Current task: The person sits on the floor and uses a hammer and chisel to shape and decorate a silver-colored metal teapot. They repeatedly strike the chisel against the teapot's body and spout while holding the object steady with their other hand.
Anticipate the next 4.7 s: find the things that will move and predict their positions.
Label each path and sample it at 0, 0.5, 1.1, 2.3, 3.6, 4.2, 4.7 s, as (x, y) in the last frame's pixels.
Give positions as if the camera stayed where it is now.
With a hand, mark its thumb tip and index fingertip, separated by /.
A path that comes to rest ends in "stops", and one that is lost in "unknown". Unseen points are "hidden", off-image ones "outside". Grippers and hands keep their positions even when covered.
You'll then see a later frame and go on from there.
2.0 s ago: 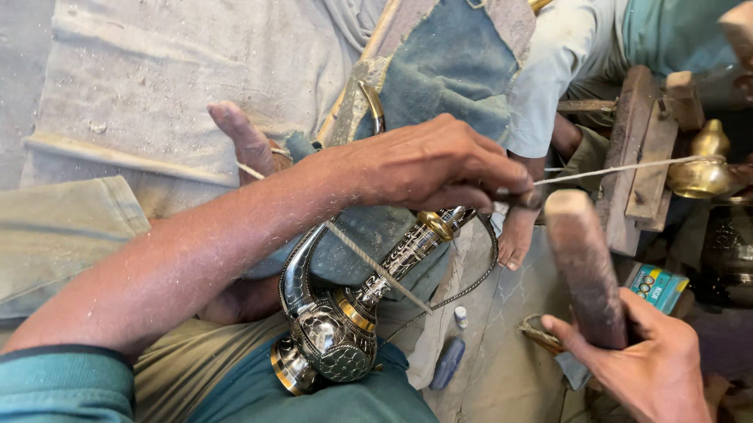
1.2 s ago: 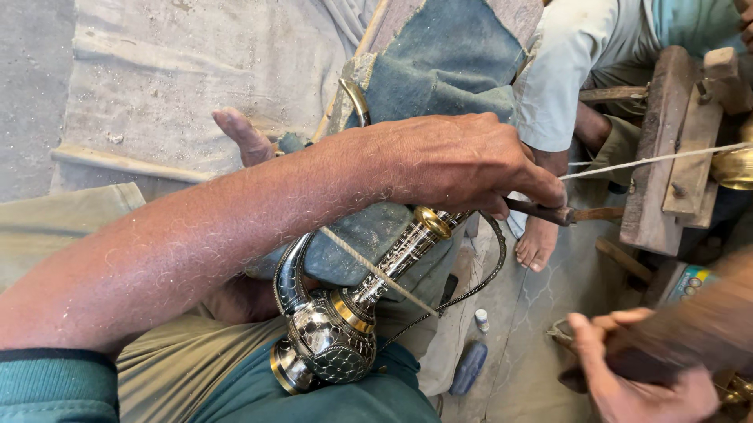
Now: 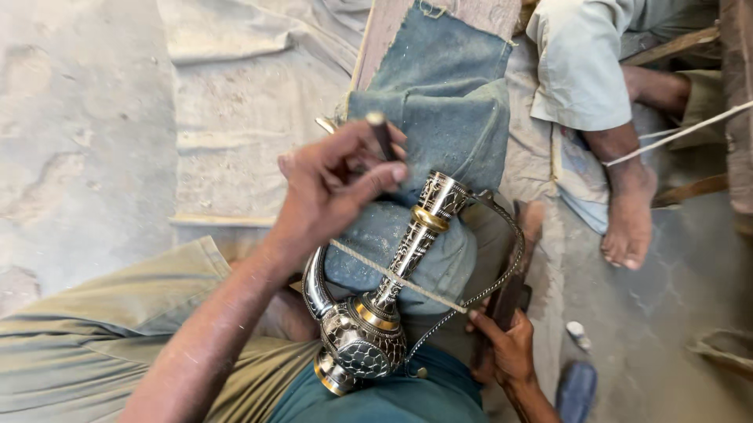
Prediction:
wooden stick mallet: (508, 288) (599, 257) (525, 200) (512, 182) (518, 165) (590, 174) (577, 163)
small dark metal chisel: (385, 143) (486, 173) (478, 182) (478, 187) (483, 191) (476, 164) (485, 171)
left hand: (405, 170)/(404, 138) (482, 197)/(498, 159) (469, 202)/(487, 165) (474, 207)/(489, 173) (472, 211)/(493, 170) (469, 191)/(484, 147) (476, 197)/(498, 155)
right hand: (477, 316)/(487, 305) (543, 283)/(561, 259) (563, 233)/(556, 219) (559, 233)/(558, 193) (548, 218)/(560, 190) (542, 225)/(551, 232) (566, 227)/(564, 219)

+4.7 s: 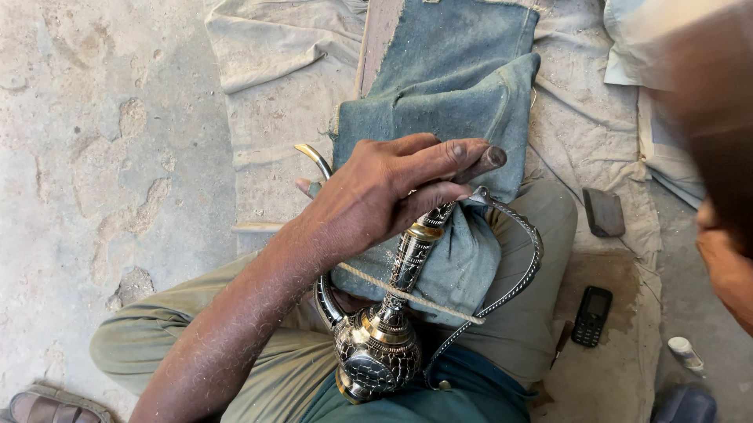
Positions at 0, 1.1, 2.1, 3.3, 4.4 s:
wooden stick mallet: (706, 118) (724, 124) (739, 92) (686, 79) outside
small dark metal chisel: (476, 167) (471, 163) (472, 159) (460, 149) (445, 152)
left hand: (467, 198)/(491, 146) (466, 192)/(478, 142) (466, 192)/(474, 140) (456, 180)/(460, 125) (447, 180)/(449, 124)
right hand: (692, 211)/(691, 200) (680, 221)/(680, 218) (656, 175)/(656, 148) (710, 193)/(725, 163) (723, 212)/(706, 189)

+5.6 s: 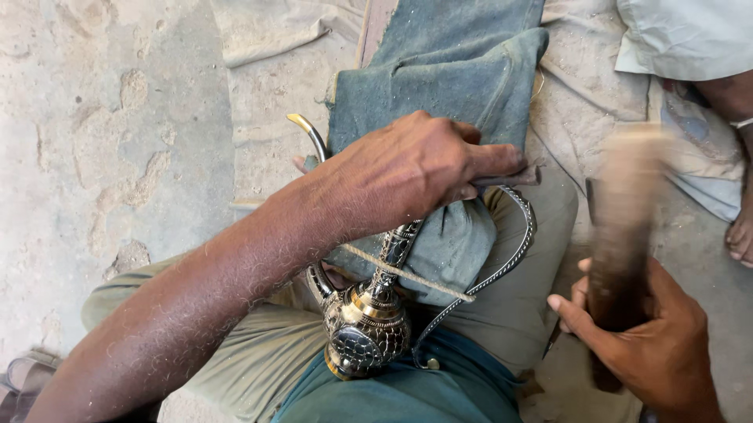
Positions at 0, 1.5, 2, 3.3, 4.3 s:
wooden stick mallet: (620, 253) (610, 226) (694, 272) (592, 207) (627, 190)
small dark metal chisel: (504, 179) (500, 171) (498, 170) (493, 167) (486, 164)
left hand: (489, 176)/(531, 155) (478, 189)/(517, 149) (476, 189)/(521, 148) (472, 188)/(497, 145) (472, 187)/(498, 142)
right hand: (562, 307)/(588, 275) (584, 288)/(611, 274) (605, 273)/(624, 265) (593, 276)/(618, 260) (615, 279)/(643, 270)

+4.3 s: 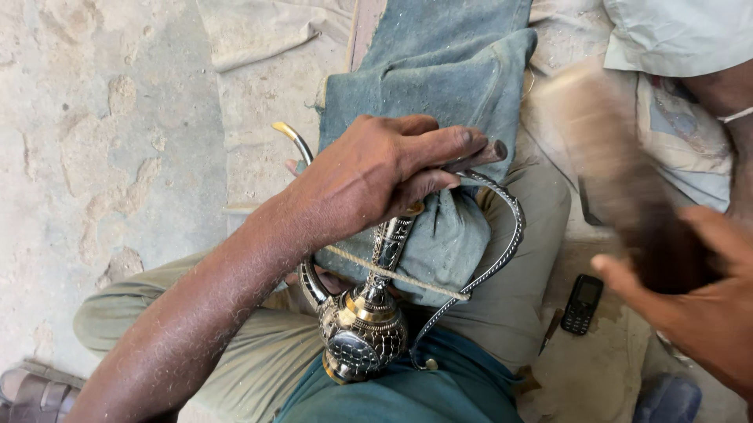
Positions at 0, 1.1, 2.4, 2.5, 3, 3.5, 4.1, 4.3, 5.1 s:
wooden stick mallet: (618, 182) (715, 287) (616, 247) (601, 254) (610, 258) (627, 247) outside outside outside
small dark metal chisel: (476, 159) (483, 155) (423, 284) (419, 292) (347, 173) (405, 115) (411, 110) stops
left hand: (463, 182)/(488, 136) (466, 182)/(487, 140) (415, 366)/(435, 340) (393, 320)/(418, 277) (362, 207)/(362, 174) (419, 150)/(408, 95) (422, 145)/(405, 87) stops
right hand: (607, 271)/(635, 262) (626, 286)/(661, 265) (571, 268)/(581, 257) (573, 267)/(585, 249) (577, 269)/(590, 248) (589, 263)/(607, 247) outside outside outside

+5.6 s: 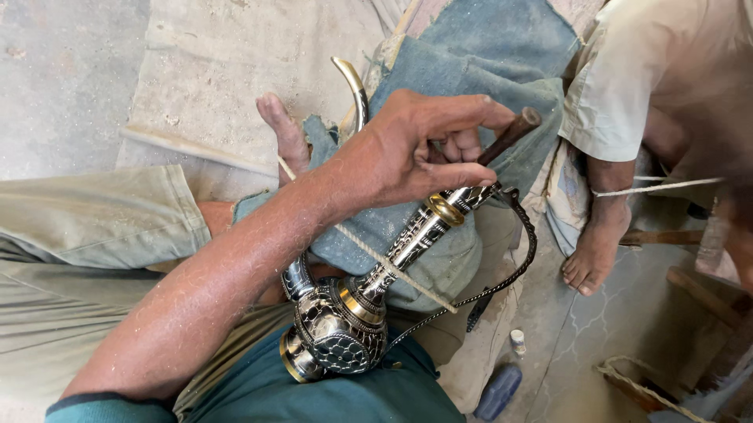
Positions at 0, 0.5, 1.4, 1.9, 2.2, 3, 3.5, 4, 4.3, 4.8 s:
wooden stick mallet: (712, 129) (679, 131) (724, 123) (750, 118) (661, 153) (652, 297) (718, 261) (693, 112) (737, 116) (741, 170)
small dark metal chisel: (504, 140) (491, 141) (489, 144) (489, 143) (489, 146) (400, 52) (497, 128) (507, 138) (520, 143) (521, 148)
left hand: (486, 184)/(507, 120) (484, 179)/(505, 120) (478, 179)/(499, 128) (480, 179)/(499, 120) (479, 181)/(497, 123) (424, 113)/(418, 69) (487, 168)/(509, 99) (495, 175)/(524, 108) (499, 181)/(528, 118) (502, 183)/(533, 122)
right hand: (683, 171)/(695, 159) (682, 156)/(694, 140) (689, 147)/(701, 126) (687, 146)/(699, 124) (687, 156)/(702, 132) (578, 250)/(659, 250) (652, 250)/(715, 210) (663, 204)/(685, 192) (636, 192)/(653, 163) (649, 164)/(646, 170)

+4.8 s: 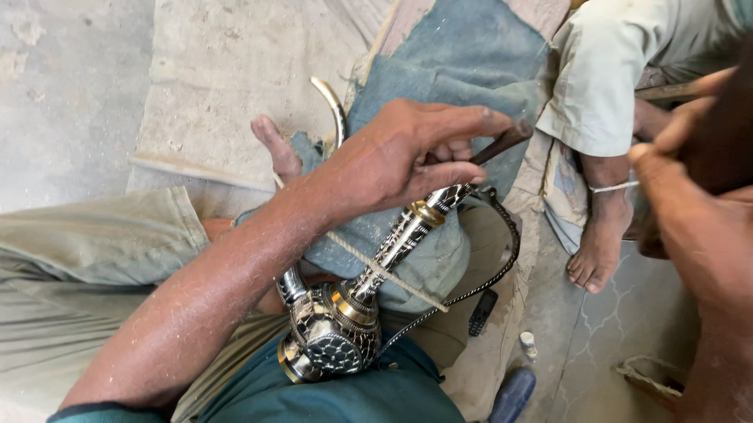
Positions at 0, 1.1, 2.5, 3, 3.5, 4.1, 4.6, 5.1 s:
wooden stick mallet: (718, 153) (701, 276) outside outside outside (667, 28) (661, 31) hidden
small dark metal chisel: (495, 147) (495, 147) (433, 101) (436, 102) (430, 100) (446, 98) (446, 101) (451, 102)
left hand: (481, 182)/(505, 122) (482, 176)/(503, 125) (447, 137)/(435, 82) (449, 136)/(434, 89) (444, 136)/(429, 86) (459, 135)/(440, 89) (459, 136)/(443, 90) (460, 139)/(452, 89)
right hand: (629, 153)/(628, 160) (635, 247)/(683, 223) (698, 75)/(720, 60) (736, 54)/outside (733, 52)/outside (740, 59)/(751, 47) (742, 63)/(737, 40) (752, 69)/(731, 34)

